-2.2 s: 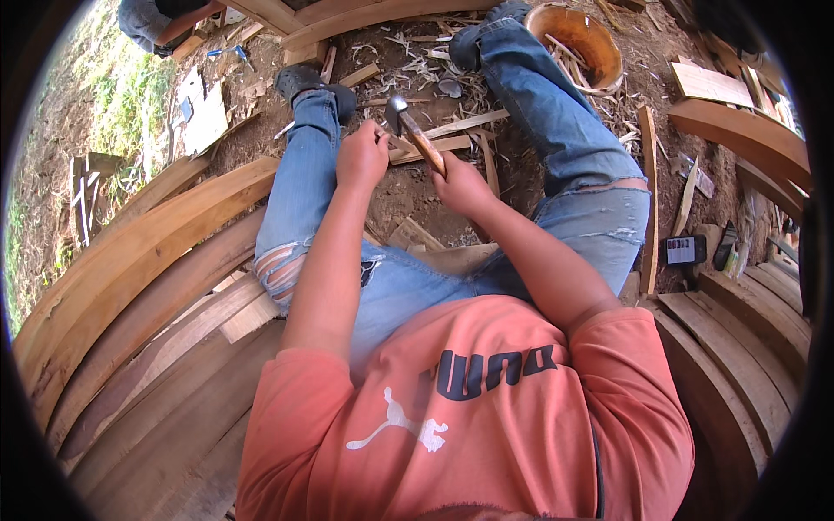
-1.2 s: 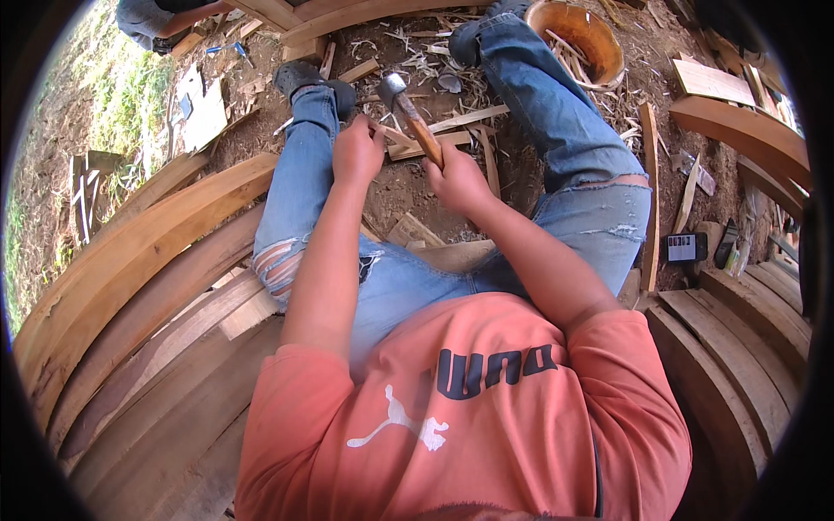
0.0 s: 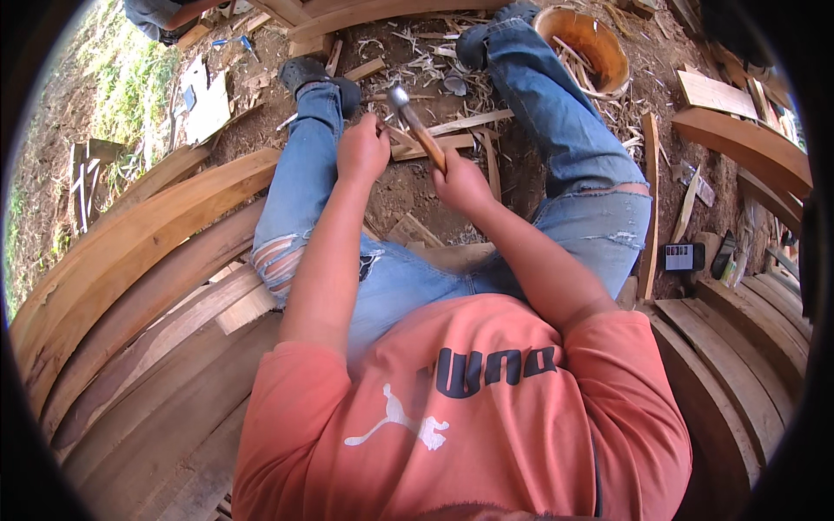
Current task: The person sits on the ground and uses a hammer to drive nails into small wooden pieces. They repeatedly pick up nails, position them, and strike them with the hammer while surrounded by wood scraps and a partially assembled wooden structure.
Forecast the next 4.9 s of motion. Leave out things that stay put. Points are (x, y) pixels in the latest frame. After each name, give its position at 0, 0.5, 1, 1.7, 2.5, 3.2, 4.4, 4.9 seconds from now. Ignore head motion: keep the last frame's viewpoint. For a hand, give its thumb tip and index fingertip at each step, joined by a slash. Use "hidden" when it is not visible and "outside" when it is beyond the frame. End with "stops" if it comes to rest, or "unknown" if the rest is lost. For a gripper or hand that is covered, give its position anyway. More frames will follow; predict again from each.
wooden-handled hatchet hammer: (420, 132) (434, 148) (428, 122) (424, 127) (427, 124) (423, 120) (427, 137) (422, 136)

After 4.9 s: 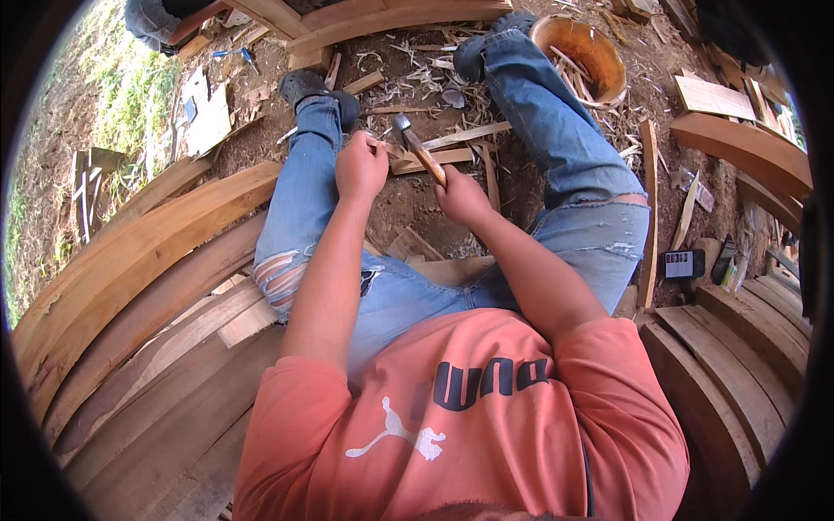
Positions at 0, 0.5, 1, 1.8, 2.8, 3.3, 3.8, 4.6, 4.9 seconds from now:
wooden-handled hatchet hammer: (422, 154) (424, 143) (424, 150) (428, 158) (425, 146) (422, 157) (423, 153) (417, 155) (424, 171)
small thin wooden peg: (384, 146) (390, 146) (393, 150) (401, 160) (392, 151) (383, 151) stops
left hand: (381, 143)/(372, 146) (382, 142)/(373, 145) (391, 149)/(382, 147) (395, 156)/(389, 155) (388, 150)/(380, 149) (378, 151)/(371, 149) stops

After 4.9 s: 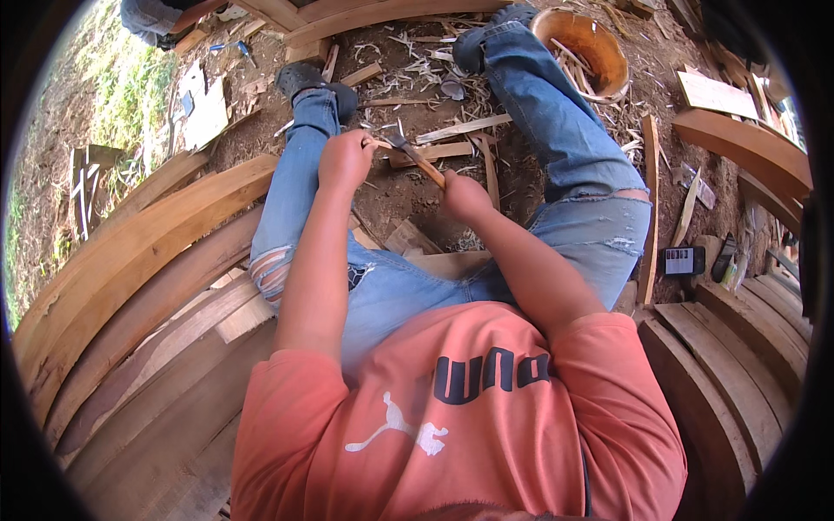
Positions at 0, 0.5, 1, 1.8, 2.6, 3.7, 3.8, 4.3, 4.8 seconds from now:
wooden-handled hatchet hammer: (422, 163) (413, 151) (410, 150) (421, 153) (416, 151) (416, 139) (417, 141) (417, 149) (417, 157)
right hand: (439, 187)/(448, 183) (429, 185)/(438, 178) (428, 181)/(437, 176) (435, 184)/(444, 179) (431, 182)/(441, 177) (426, 172)/(435, 166) (425, 177)/(434, 171) (429, 177)/(438, 172) (431, 183)/(439, 179)

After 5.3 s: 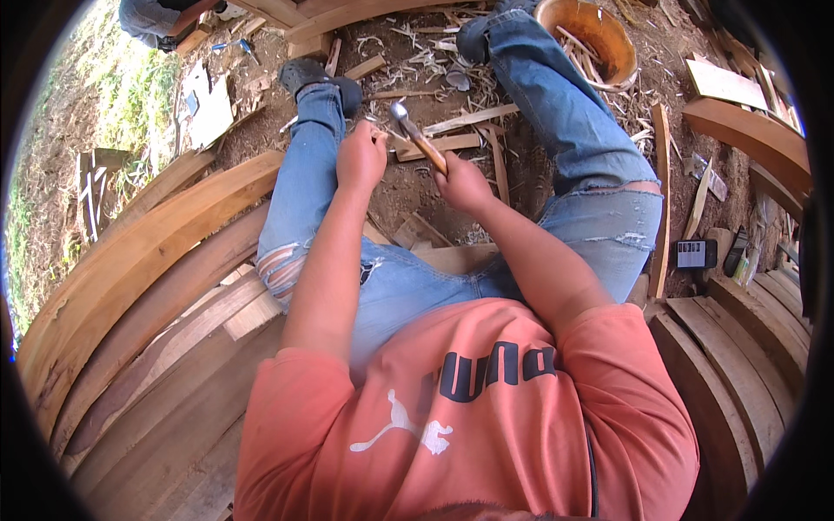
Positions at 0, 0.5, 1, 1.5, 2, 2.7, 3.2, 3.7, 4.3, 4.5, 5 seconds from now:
wooden-handled hatchet hammer: (421, 141) (424, 135) (434, 137) (434, 153) (453, 156) (441, 125) (417, 139) (423, 149) (408, 141) (409, 131) (410, 138)
left hand: (384, 137)/(374, 133) (383, 138)/(374, 135) (384, 139)/(373, 138) (383, 137)/(372, 139) (377, 135)/(365, 139) (383, 133)/(369, 137) (379, 132)/(370, 145) (377, 134)/(368, 146) (372, 138)/(363, 147) (375, 134)/(366, 143) (379, 136)/(369, 144)
right hand: (437, 174)/(446, 170) (434, 165)/(440, 156) (445, 169)/(453, 166) (449, 183)/(455, 177) (486, 175)/(489, 167) (455, 158)/(467, 154) (435, 173)/(443, 167) (439, 178)/(449, 174) (428, 174)/(437, 170) (425, 166)/(435, 163) (429, 173)/(438, 169)

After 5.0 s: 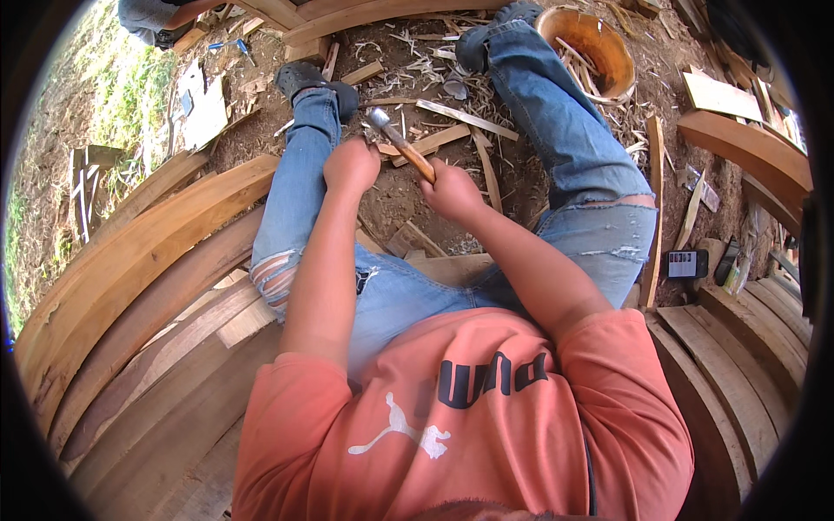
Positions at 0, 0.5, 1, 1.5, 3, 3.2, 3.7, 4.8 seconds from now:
wooden-handled hatchet hammer: (404, 147) (408, 145) (407, 157) (422, 152) (409, 149) stops

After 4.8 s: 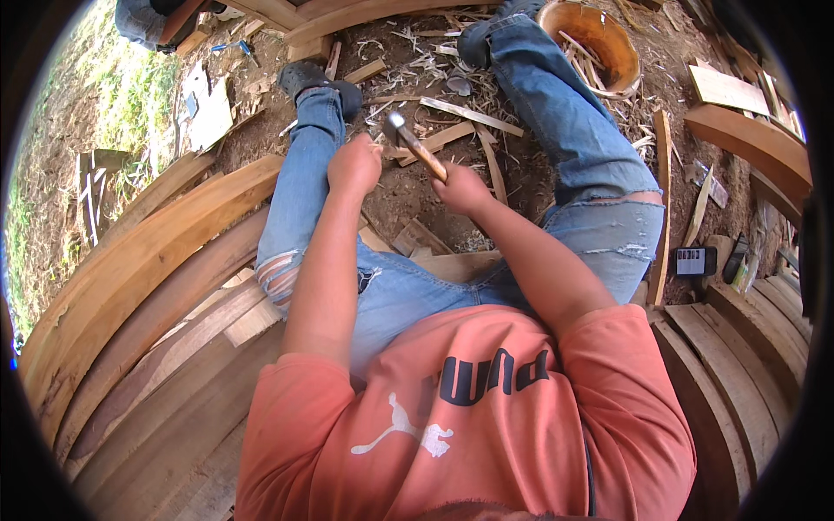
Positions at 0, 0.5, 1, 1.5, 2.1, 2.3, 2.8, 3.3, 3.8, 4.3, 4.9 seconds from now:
wooden-handled hatchet hammer: (418, 150) (417, 152) (409, 150) (422, 158) (438, 131) (428, 132) (420, 142) (411, 152) (413, 154) (421, 157) (419, 151)
left hand: (377, 151)/(367, 149) (378, 155)/(368, 154) (373, 154)/(363, 154) (375, 154)/(366, 151) (390, 156)/(386, 151) (388, 154)/(384, 149) (386, 154)/(379, 151) stops
right hand: (432, 181)/(439, 176) (434, 182)/(442, 176) (428, 185)/(436, 178) (441, 187)/(447, 182) (451, 163)/(457, 160) (445, 165)/(451, 162) (439, 174)/(448, 171) (431, 185)/(438, 181) stops

